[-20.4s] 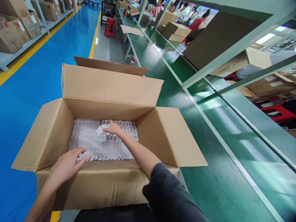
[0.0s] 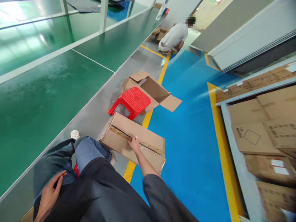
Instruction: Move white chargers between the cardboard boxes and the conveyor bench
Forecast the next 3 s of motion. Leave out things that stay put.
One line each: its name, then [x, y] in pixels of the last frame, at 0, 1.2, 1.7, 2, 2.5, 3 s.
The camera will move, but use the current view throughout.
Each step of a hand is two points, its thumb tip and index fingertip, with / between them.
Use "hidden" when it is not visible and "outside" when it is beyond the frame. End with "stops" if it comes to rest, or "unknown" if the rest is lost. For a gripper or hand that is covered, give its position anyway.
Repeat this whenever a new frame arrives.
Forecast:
worn taped cardboard box of white chargers: [133, 142] [132, 148] [131, 146] [132, 146] [133, 142] [135, 141]
left hand: [62, 175]/[65, 171] [103, 147]/[100, 144] [107, 143]/[105, 142] [106, 143]/[103, 143] [112, 140]/[110, 137] [119, 145]/[125, 134]
right hand: [130, 141]/[131, 139] [115, 169]/[114, 155] [130, 140]/[130, 140] [143, 134]/[140, 135] [135, 121]/[142, 115] [147, 131]/[155, 125]

